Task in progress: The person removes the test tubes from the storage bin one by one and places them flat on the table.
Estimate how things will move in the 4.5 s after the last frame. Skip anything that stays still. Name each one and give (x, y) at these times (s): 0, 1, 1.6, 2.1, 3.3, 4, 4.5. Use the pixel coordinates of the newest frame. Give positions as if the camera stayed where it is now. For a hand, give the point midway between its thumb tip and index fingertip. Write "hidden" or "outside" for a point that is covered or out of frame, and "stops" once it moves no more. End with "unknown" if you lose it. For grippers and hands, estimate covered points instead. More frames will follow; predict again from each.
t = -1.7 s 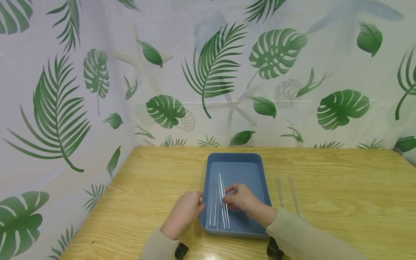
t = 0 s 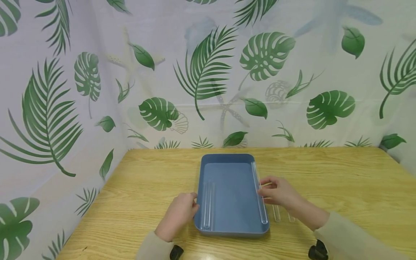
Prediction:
clear glass test tube: (259, 193) (291, 197) (298, 198) (301, 199) stops
right hand: (260, 184) (288, 187) (295, 187) (299, 185) (298, 188) (300, 189) (300, 190)

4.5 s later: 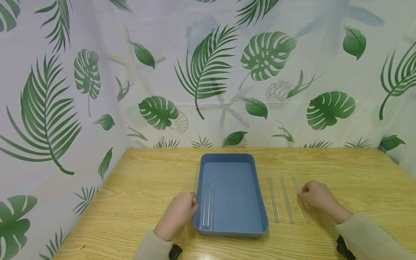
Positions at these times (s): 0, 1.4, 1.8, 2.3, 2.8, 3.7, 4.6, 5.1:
right hand: (299, 190) (289, 182) (274, 179) (259, 179) (249, 188) (236, 197) (221, 200) (219, 198)

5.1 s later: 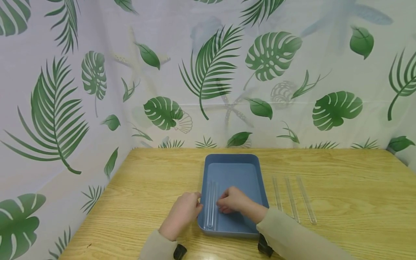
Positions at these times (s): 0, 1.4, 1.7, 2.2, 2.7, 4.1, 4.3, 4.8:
clear glass test tube: (216, 205) (214, 205) (216, 203) (221, 197) (240, 191) (300, 193) (306, 196) (315, 198)
right hand: (224, 198) (218, 196) (219, 192) (226, 187) (243, 182) (296, 183) (302, 185) (312, 187)

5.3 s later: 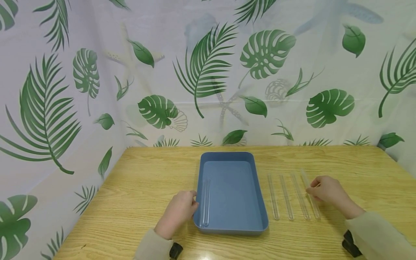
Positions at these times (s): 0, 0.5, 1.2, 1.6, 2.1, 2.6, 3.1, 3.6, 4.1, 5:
right hand: (307, 185) (308, 186) (308, 187) (308, 187) (309, 187) (308, 188) (305, 188) (306, 188) (309, 184) (281, 181)

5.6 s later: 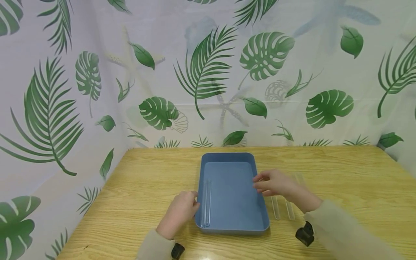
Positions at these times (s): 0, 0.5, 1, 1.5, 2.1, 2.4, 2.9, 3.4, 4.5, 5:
clear glass test tube: (208, 204) (208, 204) (208, 204) (208, 204) (208, 204) (207, 203) (207, 202) (207, 201) (212, 192) (227, 183)
right hand: (256, 179) (242, 182) (233, 189) (221, 193) (216, 193) (215, 194) (213, 194) (214, 194) (218, 184) (231, 177)

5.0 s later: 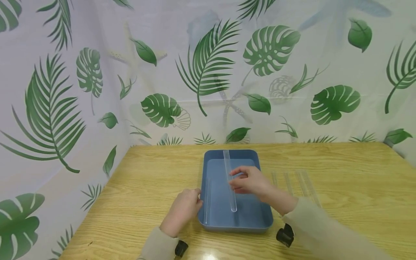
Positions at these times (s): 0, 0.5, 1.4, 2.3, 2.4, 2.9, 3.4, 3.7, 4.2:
clear glass test tube: (230, 181) (253, 181) (293, 185) (325, 190) (326, 190) (326, 192) stops
right hand: (234, 175) (255, 175) (292, 178) (320, 181) (321, 181) (321, 183) stops

